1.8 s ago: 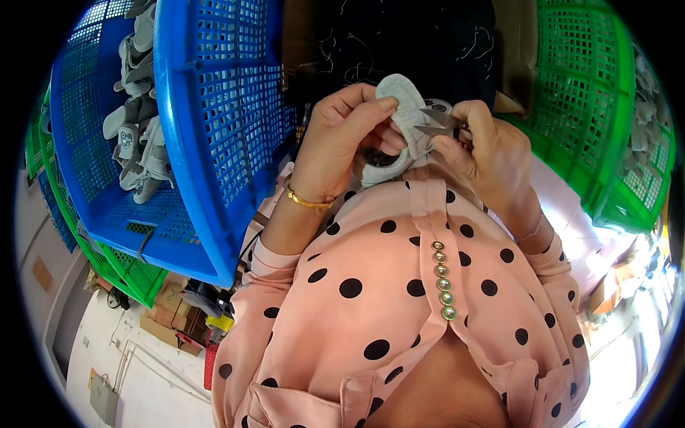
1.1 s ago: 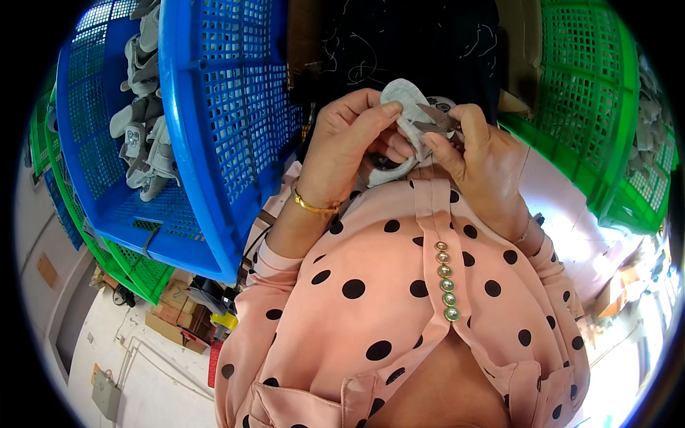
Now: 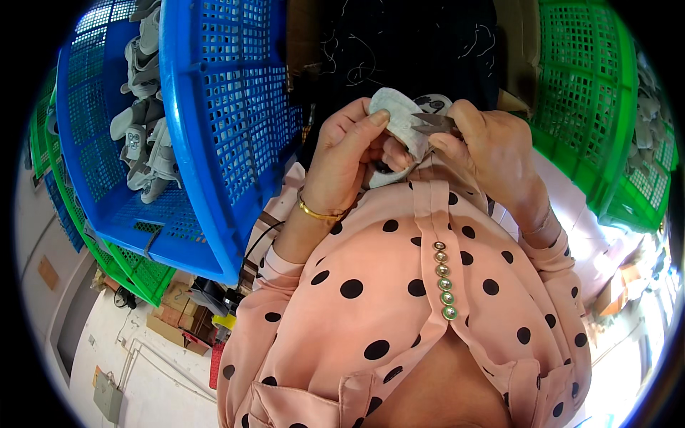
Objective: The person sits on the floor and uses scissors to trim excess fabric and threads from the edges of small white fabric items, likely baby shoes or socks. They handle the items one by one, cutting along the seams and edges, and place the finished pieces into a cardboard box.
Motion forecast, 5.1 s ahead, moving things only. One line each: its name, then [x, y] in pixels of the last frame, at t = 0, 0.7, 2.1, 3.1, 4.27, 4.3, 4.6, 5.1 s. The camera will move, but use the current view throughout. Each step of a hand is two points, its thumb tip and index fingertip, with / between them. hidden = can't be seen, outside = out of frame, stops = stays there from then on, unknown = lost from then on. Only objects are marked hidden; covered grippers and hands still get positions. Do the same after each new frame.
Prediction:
small white baby shoe: [407, 133] [410, 126] [414, 120] [459, 114] [465, 115] [466, 113] [480, 60] hidden
metal thread scissors: [437, 125] [445, 119] [458, 89] [512, 84] [496, 67] [499, 66] hidden hidden
left hand: [379, 112]/[396, 115] [380, 106]/[398, 108] [390, 104]/[400, 114] [454, 93]/[449, 100] [455, 77]/[437, 95] [453, 74]/[438, 92] [481, 83]/[458, 62] unknown
right hand: [428, 142]/[457, 125] [440, 133]/[463, 128] [451, 113]/[457, 111] [502, 95]/[515, 82] [482, 64]/[464, 79] [483, 62]/[466, 77] [497, 27]/[492, 42] unknown

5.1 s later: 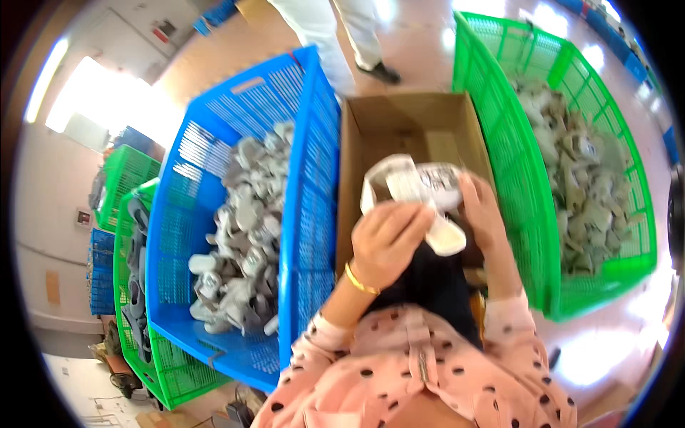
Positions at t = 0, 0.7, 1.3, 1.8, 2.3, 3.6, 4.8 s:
small white baby shoe: [415, 190] [421, 204] [421, 196] [411, 189] [400, 196] [376, 211] [379, 212]
metal thread scissors: hidden hidden [479, 209] [452, 236] [425, 262] [432, 237] [428, 241]
left hand: [418, 224]/[425, 213] [395, 207]/[396, 195] [359, 216]/[367, 222] [402, 240]/[405, 236] [403, 245]/[406, 235] [386, 247]/[387, 227] [389, 247]/[392, 228]
right hand: [457, 177]/[449, 180] [444, 206]/[450, 174] [455, 200]/[465, 170] [458, 193]/[466, 171] [418, 254]/[425, 243] [420, 250]/[451, 241] [424, 250]/[452, 247]

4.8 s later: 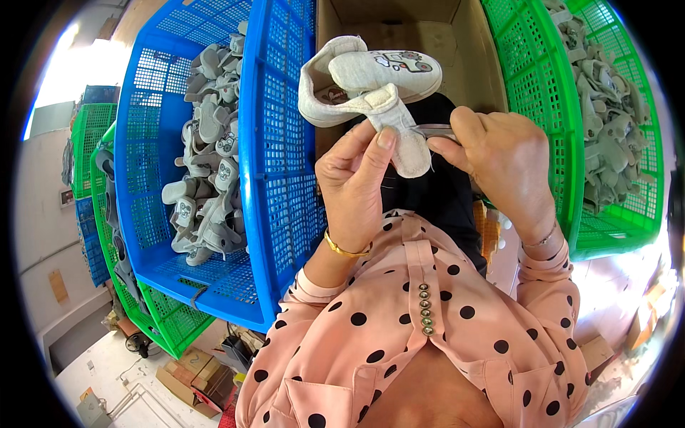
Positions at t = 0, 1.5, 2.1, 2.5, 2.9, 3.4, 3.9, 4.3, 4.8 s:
small white baby shoe: [370, 86] [384, 89] [411, 92] [364, 91] [364, 91] [368, 91] [378, 94] [387, 105] [404, 129]
metal thread scissors: [440, 132] [451, 149] [433, 188] [443, 141] [438, 139] [437, 141] [432, 143] [491, 117] [482, 140]
left hand: [387, 136]/[390, 109] [392, 135]/[398, 111] [388, 138]/[398, 141] [389, 144]/[387, 140] [398, 152]/[392, 148] [399, 153]/[395, 151] [406, 155]/[402, 153] [399, 164]/[397, 151] [417, 183]/[426, 171]
right hand: [434, 143]/[475, 143] [421, 155]/[429, 143] [426, 183]/[430, 158] [426, 158]/[469, 148] [427, 154]/[471, 152] [433, 152]/[472, 153] [415, 147]/[438, 125] [468, 116]/[473, 110] [453, 132]/[457, 116]

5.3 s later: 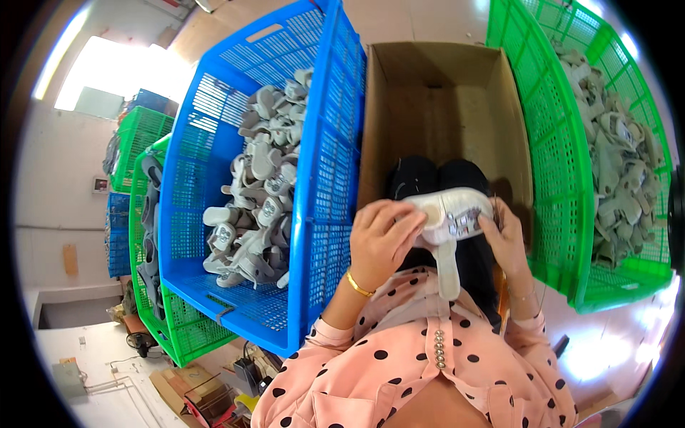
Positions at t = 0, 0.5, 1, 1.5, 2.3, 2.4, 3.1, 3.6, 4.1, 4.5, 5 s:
small white baby shoe: [444, 218] [447, 260] [443, 253] [436, 259] [436, 260] [438, 262] [444, 259] [441, 260] [438, 261] [431, 268] [433, 277]
metal thread scissors: [497, 217] [473, 252] [452, 251] [450, 264] [445, 266] [448, 265] [462, 258] [449, 268] [454, 266] [447, 266] [445, 254]
left hand: [416, 225]/[417, 215] [429, 264]/[432, 257] [420, 274]/[425, 264] [415, 276]/[419, 268] [418, 277]/[423, 272] [420, 280]/[425, 275] [438, 269]/[433, 263] [430, 262]/[428, 263] [413, 250]/[417, 256] [381, 244]/[374, 238] [420, 272]/[420, 266]
right hand: [481, 217]/[482, 212] [462, 251]/[467, 251] [438, 259]/[440, 267] [443, 272]/[464, 264] [440, 273]/[456, 273] [450, 261]/[453, 275] [456, 263]/[471, 266] [448, 276]/[467, 272] [444, 276]/[453, 261] [440, 273]/[441, 261] [436, 264]/[444, 264]

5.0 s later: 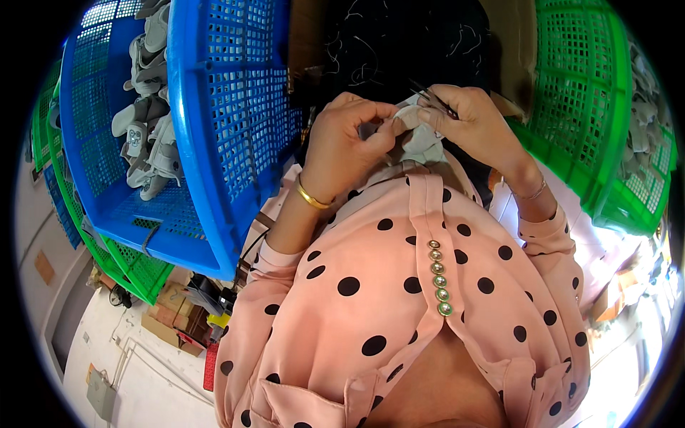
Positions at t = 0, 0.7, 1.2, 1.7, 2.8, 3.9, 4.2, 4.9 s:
metal thread scissors: [435, 101] [444, 123] [441, 125] [435, 125] [459, 102] [454, 115] [436, 118] [437, 121]
left hand: [396, 126]/[395, 116] [400, 135]/[408, 129] [400, 131]/[410, 128] [403, 130]/[413, 128] [406, 128]/[412, 126] [399, 115]/[405, 113] stops
right hand: [422, 114]/[432, 116] [437, 140]/[471, 123] [434, 141]/[470, 124] [431, 139]/[465, 124] [450, 102]/[453, 89] [438, 116]/[459, 102] [426, 130]/[453, 117] [424, 133]/[456, 125]

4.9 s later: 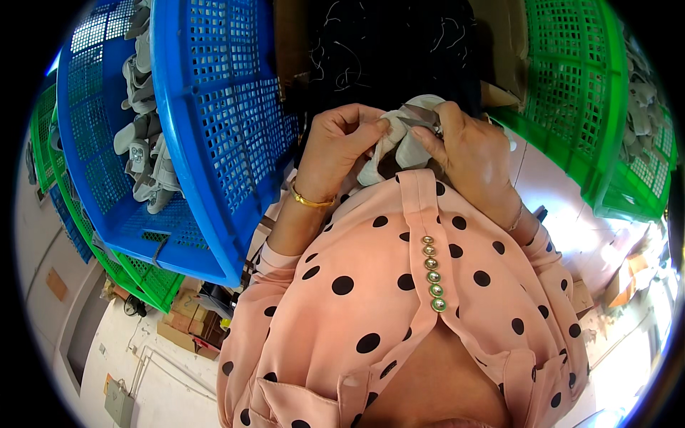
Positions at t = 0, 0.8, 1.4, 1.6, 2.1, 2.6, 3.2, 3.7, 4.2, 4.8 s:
small white baby shoe: [404, 141] [404, 141] [404, 141] [401, 140] [402, 142] [403, 146] [408, 137] [419, 134] [427, 93] [395, 95]
metal thread scissors: [425, 120] [425, 120] [438, 98] [428, 113] [421, 116] [420, 121] [456, 75] [425, 92] [469, 58] [469, 113]
left hand: [388, 124]/[392, 119] [386, 122]/[391, 119] [387, 123]/[394, 121] [381, 122]/[389, 119] [385, 126]/[392, 121] [387, 131]/[394, 124] [389, 127]/[395, 122] [398, 120]/[400, 101] [296, 51]/[287, 32] [410, 149]/[411, 109]
right hand: [413, 133]/[445, 122] [411, 133]/[444, 124] [417, 116]/[441, 110] [418, 129]/[447, 118] [419, 128]/[451, 122] [421, 133]/[449, 125] [438, 84]/[444, 77] [413, 109]/[429, 112] [453, 63]/[468, 74] [445, 114]/[444, 124]

